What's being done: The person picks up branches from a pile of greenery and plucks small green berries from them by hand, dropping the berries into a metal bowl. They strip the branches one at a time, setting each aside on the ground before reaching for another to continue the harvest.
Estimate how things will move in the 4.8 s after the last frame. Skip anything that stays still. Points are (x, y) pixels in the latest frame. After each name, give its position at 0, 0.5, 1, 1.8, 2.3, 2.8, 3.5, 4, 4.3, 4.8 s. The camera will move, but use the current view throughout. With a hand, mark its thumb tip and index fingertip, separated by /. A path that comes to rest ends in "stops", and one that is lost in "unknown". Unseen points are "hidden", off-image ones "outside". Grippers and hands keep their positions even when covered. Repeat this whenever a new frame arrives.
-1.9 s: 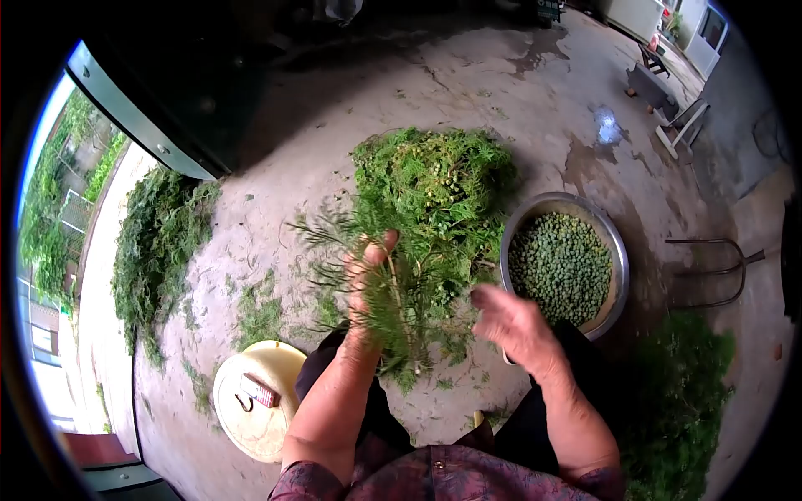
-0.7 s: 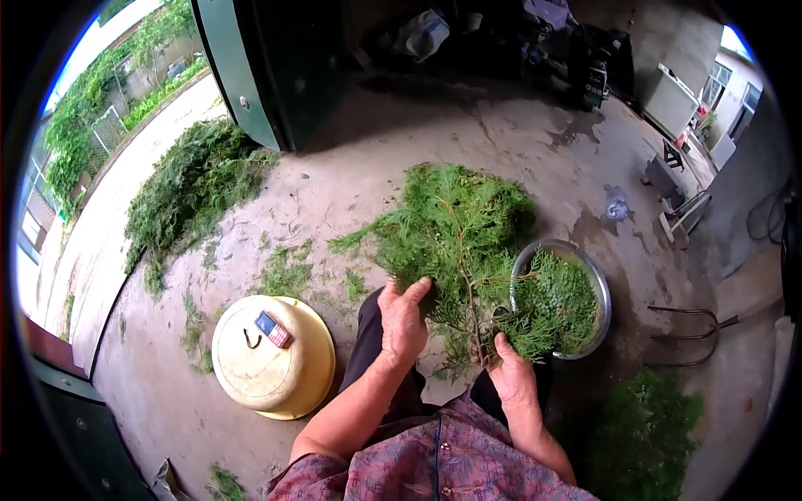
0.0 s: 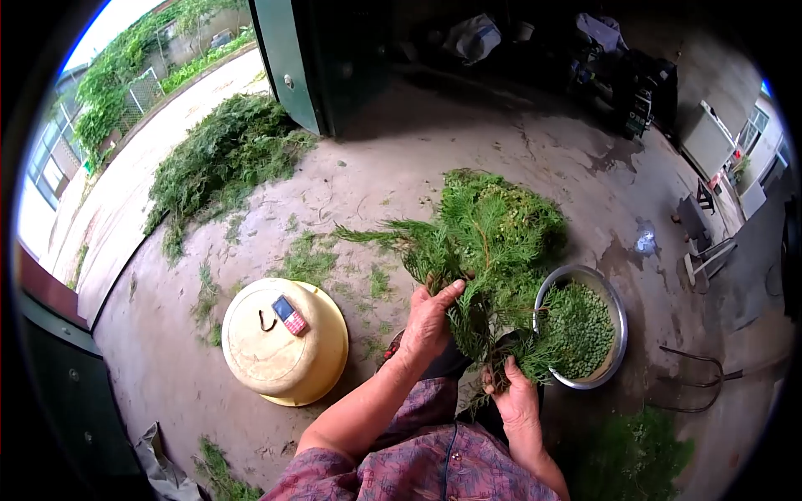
large green cypress branch: (486, 288) (461, 281) (410, 265) (356, 334) (180, 116) hidden hidden hidden hidden hidden
left hand: (460, 282)/(462, 272) (379, 248)/(365, 236) (430, 345)/(434, 335) (329, 332)/(329, 332) (291, 234)/(300, 230) (394, 268)/(400, 261) (455, 207)/(459, 210) (450, 210)/(455, 211) (450, 211)/(456, 212) (459, 215)/(460, 216)
right hand: (513, 355)/(496, 353) (514, 350)/(499, 353) (456, 324)/(442, 325) (437, 346)/(433, 342) (419, 354)/(413, 348) (444, 380)/(439, 382) (483, 364)/(482, 363) (485, 348)/(492, 347) (508, 333)/(509, 334) (507, 328)/(509, 328)

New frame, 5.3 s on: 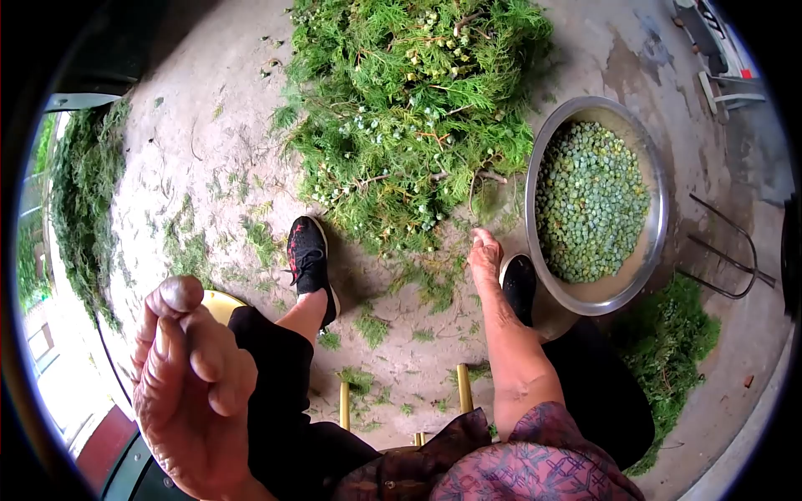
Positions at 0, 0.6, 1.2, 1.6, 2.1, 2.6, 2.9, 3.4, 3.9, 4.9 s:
small cypress branch with berries: hidden hidden (397, 242) (397, 242) (397, 242) (397, 242) (397, 242) (392, 252) (259, 374) hidden
left hand: (159, 315)/(188, 272) (143, 330)/(171, 285) (145, 340)/(170, 287) (147, 341)/(173, 295) (147, 335)/(174, 294) (150, 337)/(178, 299) (155, 344)/(184, 305) (153, 335)/(182, 295) (112, 332)/(128, 294) (537, 493)/(513, 431)
right hand: (474, 237)/(471, 232) (452, 241)/(455, 231) (437, 221)/(434, 210) (447, 265)/(439, 248) (439, 224)/(442, 216) (453, 246)/(453, 243) (437, 244)/(447, 229) (427, 249)/(437, 245) (426, 241)/(444, 208) (602, 459)/(597, 413)

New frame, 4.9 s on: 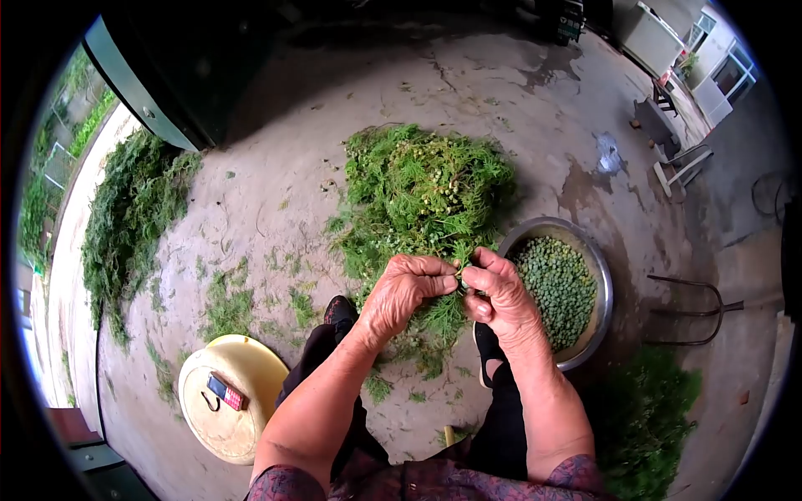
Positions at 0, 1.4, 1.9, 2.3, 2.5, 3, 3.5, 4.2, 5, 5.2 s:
small cypress branch with berries: (445, 291) (452, 276) (472, 215) (392, 258) (389, 252) (450, 306) (453, 310) (462, 312) (473, 307) (478, 310)
left hand: (458, 276)/(455, 283) (407, 227)/(415, 227) (386, 237)/(391, 228) (358, 215)/(358, 222) (363, 215)/(364, 218) (442, 267)/(445, 263) (440, 262)/(441, 261) (451, 271)/(451, 262) (463, 281)/(461, 278) (462, 280)/(463, 273)
right hand: (470, 268)/(469, 265) (472, 293)/(473, 285) (496, 263)/(489, 270) (462, 300)/(461, 308) (479, 288)/(487, 296) (452, 272)/(464, 252) (450, 280)/(461, 264) (462, 278)/(468, 269) (480, 267)/(474, 263) (478, 272)/(470, 271)

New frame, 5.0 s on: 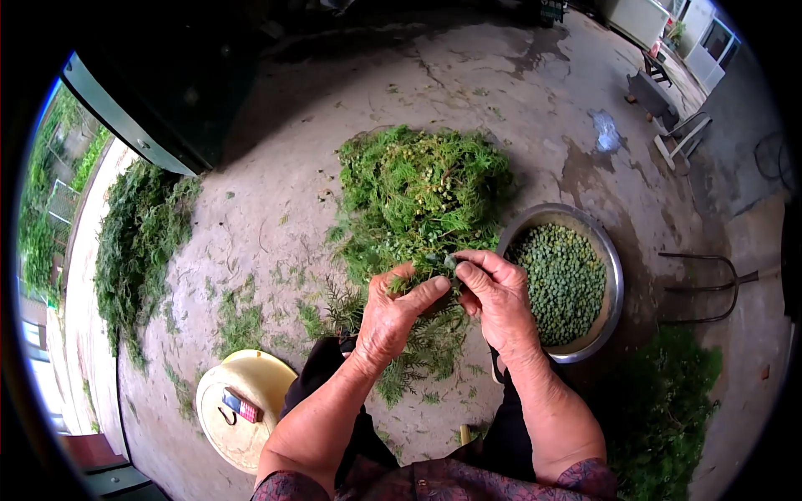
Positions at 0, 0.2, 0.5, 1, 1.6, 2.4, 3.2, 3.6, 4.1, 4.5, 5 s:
small cypress branch with berries: (416, 316) (421, 319) (428, 326) (430, 326) (429, 329) (429, 315) (422, 324) (410, 324) (419, 330) stops
left hand: (441, 282)/(441, 279) (440, 281)/(442, 273) (437, 279)/(437, 271) (438, 286)/(437, 278) (446, 288)/(445, 279) (412, 268)/(416, 261) (444, 294)/(443, 284) (456, 307)/(437, 303) (460, 314)/(449, 312) (451, 302)/(444, 289) (434, 277)/(434, 285)
right hand: (459, 266)/(454, 262) (458, 271)/(452, 270) (466, 270)/(456, 272) (473, 264)/(461, 268) (488, 255)/(474, 262) (482, 263)/(474, 259) (460, 283)/(454, 278) (490, 257)/(480, 253) (454, 290)/(448, 286) (474, 269)/(463, 266) (501, 258)/(492, 259)

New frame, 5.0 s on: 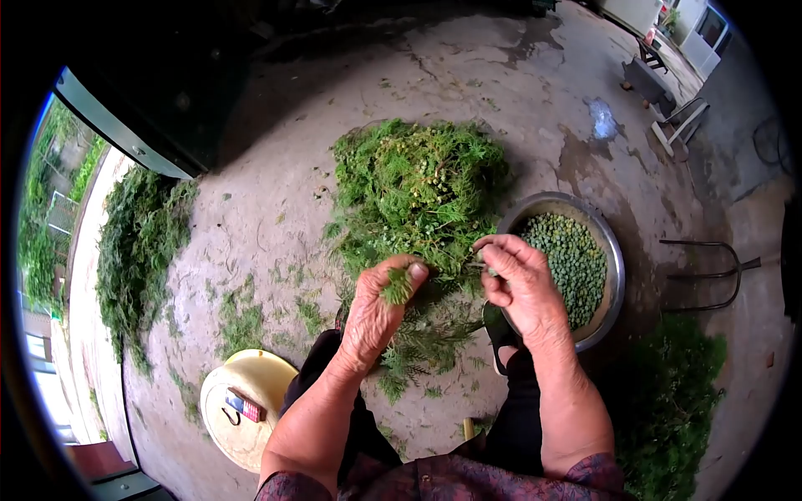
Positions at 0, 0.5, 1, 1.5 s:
small cypress branch with berries: (414, 323) (403, 289) (396, 286) (416, 243)
left hand: (425, 269)/(425, 277) (349, 228)/(360, 231) (301, 231)/(324, 231) (219, 256)/(240, 240)
right hand: (493, 247)/(484, 248) (612, 264)/(614, 255) (448, 331)/(447, 319) (467, 309)/(467, 310)

